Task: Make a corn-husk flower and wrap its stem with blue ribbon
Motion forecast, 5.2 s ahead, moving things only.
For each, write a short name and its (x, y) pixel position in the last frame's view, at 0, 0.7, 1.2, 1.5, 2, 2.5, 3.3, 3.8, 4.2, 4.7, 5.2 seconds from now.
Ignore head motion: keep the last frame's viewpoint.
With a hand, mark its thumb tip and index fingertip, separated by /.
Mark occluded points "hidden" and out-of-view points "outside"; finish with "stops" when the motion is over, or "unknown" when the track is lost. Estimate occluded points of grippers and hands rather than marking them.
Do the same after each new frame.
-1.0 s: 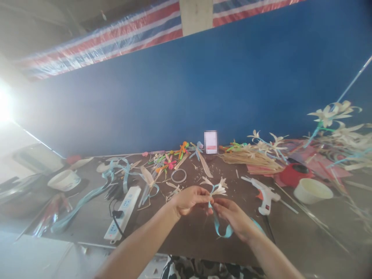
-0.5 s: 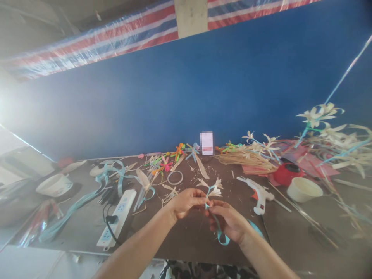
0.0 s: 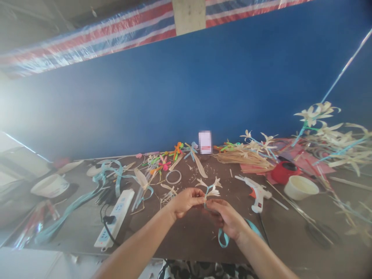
corn-husk flower sprig: (208, 190) (208, 189) (208, 188) (204, 185) (176, 170) (186, 179) (207, 190) (207, 192) (207, 191) (191, 183) (187, 188)
light blue ribbon strip: (223, 240) (223, 236) (224, 232) (227, 225) (214, 202) (212, 223) (216, 239) (217, 241) (217, 239) (227, 210) (227, 212)
left hand: (207, 200)/(206, 201) (208, 200)/(206, 202) (208, 201)/(206, 200) (207, 198)/(203, 196) (178, 179)/(177, 177) (186, 194)/(186, 193) (207, 207)/(205, 205) (207, 207)/(205, 205) (208, 206)/(205, 204) (195, 196)/(194, 196) (189, 200)/(187, 199)
right hand: (208, 203)/(210, 208) (209, 203)/(212, 206) (210, 201)/(212, 205) (211, 201)/(214, 205) (242, 222)/(241, 224) (249, 211)/(245, 210) (208, 208)/(213, 211) (209, 205)/(211, 214) (208, 206)/(212, 211) (233, 207)/(231, 208) (229, 181)/(225, 181)

